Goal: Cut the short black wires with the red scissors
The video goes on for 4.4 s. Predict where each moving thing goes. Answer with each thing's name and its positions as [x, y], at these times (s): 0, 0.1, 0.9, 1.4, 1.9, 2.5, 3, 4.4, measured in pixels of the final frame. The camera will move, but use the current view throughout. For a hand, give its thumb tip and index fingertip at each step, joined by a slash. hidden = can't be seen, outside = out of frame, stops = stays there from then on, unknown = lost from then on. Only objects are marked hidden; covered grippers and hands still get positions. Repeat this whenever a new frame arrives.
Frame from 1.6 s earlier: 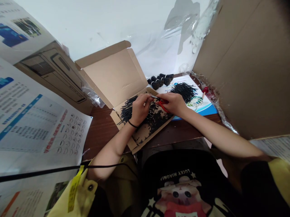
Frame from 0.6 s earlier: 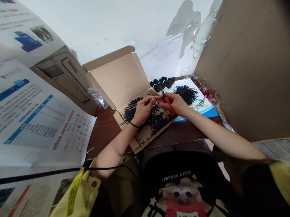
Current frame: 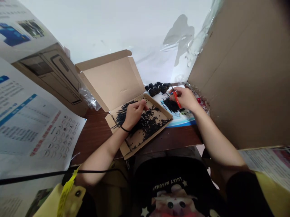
red scissors: [176, 96] [176, 96] [170, 102] [167, 104] [158, 109] [157, 104] [162, 103] [154, 111]
short black wire: hidden hidden hidden hidden [137, 105] [150, 102] [149, 100] [147, 106]
left hand: [145, 101]/[148, 110] [148, 104]/[149, 111] [137, 126]/[136, 127] [140, 124]/[138, 125] [141, 105]/[141, 107] [152, 103]/[149, 104] [144, 99]/[147, 100] [148, 106]/[147, 105]
right hand: [170, 99]/[168, 96] [174, 98]/[172, 96] [169, 100]/[168, 96] [166, 103]/[164, 100] [157, 107]/[155, 104] [148, 107]/[150, 105] [153, 102]/[154, 104] [148, 112]/[150, 107]

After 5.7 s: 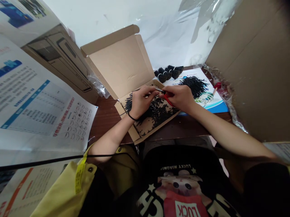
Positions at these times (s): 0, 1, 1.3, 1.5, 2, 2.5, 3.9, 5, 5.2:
red scissors: [165, 95] [165, 94] [167, 91] [166, 92] [165, 93] [168, 91] [188, 79] [182, 80] [178, 85]
short black wire: [156, 90] [155, 89] [157, 89] [157, 88] [156, 89] [158, 90] [184, 84] hidden hidden
left hand: [158, 92]/[157, 92] [156, 90]/[158, 91] [158, 89]/[159, 91] [157, 89]/[159, 91] [158, 89]/[159, 93] [158, 88]/[159, 89] [159, 90]/[159, 92] [152, 105]/[153, 105] [153, 103]/[154, 104]
right hand: [159, 96]/[161, 93] [161, 94]/[161, 91] [164, 91]/[165, 91] [163, 93]/[162, 90] [163, 95]/[162, 93] [160, 94]/[160, 92] [182, 84]/[180, 78] [180, 82]/[179, 78] [177, 85]/[176, 81]

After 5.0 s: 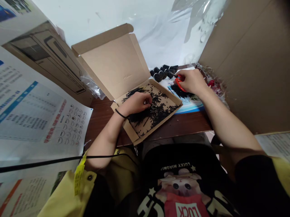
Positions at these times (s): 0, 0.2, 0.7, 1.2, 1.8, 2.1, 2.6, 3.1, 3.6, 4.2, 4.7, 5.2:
red scissors: [178, 80] [174, 84] [169, 88] [170, 85] [167, 90] [165, 90] [164, 91] [162, 92] [163, 94] [163, 92] [161, 93] [160, 95]
short black wire: hidden [147, 103] [140, 87] [152, 85] [158, 93] [152, 90] [153, 88] [153, 89] [153, 91] [154, 89] [152, 89] [150, 89]
left hand: [149, 105]/[151, 105] [151, 103]/[151, 104] [140, 78]/[141, 80] [142, 82]/[141, 81] [158, 98]/[159, 95] [151, 90]/[155, 91] [154, 89]/[156, 90] [155, 89]/[156, 92] [156, 92]/[157, 94] [156, 89]/[156, 92] [154, 88]/[156, 92] [151, 87]/[154, 92]
right hand: [176, 81]/[175, 78] [173, 84]/[171, 81] [161, 89]/[161, 87] [160, 88]/[161, 85] [159, 96]/[159, 92] [160, 92]/[160, 88] [158, 94]/[158, 89] [158, 96]/[157, 91] [158, 96]/[159, 94] [159, 93]/[160, 90] [157, 95]/[158, 90] [157, 96]/[157, 92]

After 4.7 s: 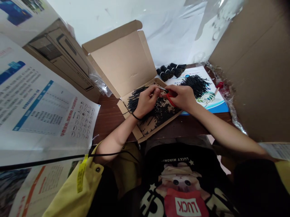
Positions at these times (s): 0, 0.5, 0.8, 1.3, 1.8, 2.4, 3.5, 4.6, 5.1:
red scissors: [167, 93] [166, 95] [167, 95] [171, 85] [165, 98] [165, 95] stops
short black wire: [158, 90] [156, 89] [155, 89] [152, 85] [156, 90] [158, 93] stops
left hand: [161, 89]/[162, 93] [158, 87]/[160, 92] [157, 87]/[160, 91] [153, 84]/[155, 88] [155, 87]/[156, 92] [159, 92]/[159, 94] [159, 91]/[160, 96] [159, 91]/[161, 97] [160, 92]/[159, 95]
right hand: [163, 95]/[164, 90] [163, 96]/[163, 92] [164, 96]/[163, 91] [166, 91]/[166, 80] [161, 98]/[158, 89] [161, 98]/[159, 91] [163, 98]/[162, 94] stops

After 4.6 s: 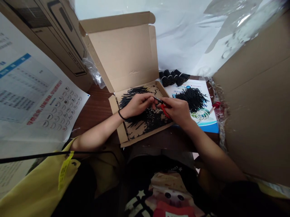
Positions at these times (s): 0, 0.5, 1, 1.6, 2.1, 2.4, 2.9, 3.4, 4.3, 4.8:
left hand: [156, 98]/[157, 105] [157, 99]/[156, 102] [157, 99]/[155, 103] [156, 97]/[156, 99] [157, 99]/[156, 98] [157, 99]/[156, 99] [157, 100]/[157, 100] [157, 99]/[158, 99] [158, 98]/[158, 100] [155, 93]/[155, 97]

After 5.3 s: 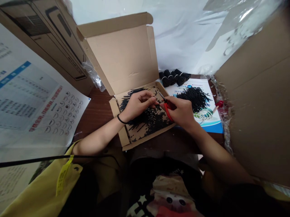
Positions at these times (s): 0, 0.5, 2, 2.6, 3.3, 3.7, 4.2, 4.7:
red scissors: [165, 104] [164, 106] [164, 105] [166, 104] [169, 106] [170, 106] [187, 95] [189, 90]
short black wire: [155, 99] [156, 100] [156, 101] [157, 102] [159, 102] [161, 102] [182, 91] hidden
left hand: [158, 99]/[155, 100] [158, 101]/[155, 99] [157, 102]/[155, 100] [157, 101]/[156, 101] [161, 102]/[160, 101] [161, 99]/[159, 100] [151, 99]/[151, 93] [153, 112]/[157, 106]
right hand: [163, 105]/[162, 101] [160, 107]/[160, 103] [161, 106]/[160, 100] [164, 103]/[162, 99] [158, 109]/[159, 99] [160, 111]/[159, 102] [180, 95]/[178, 89] [190, 89]/[189, 86]

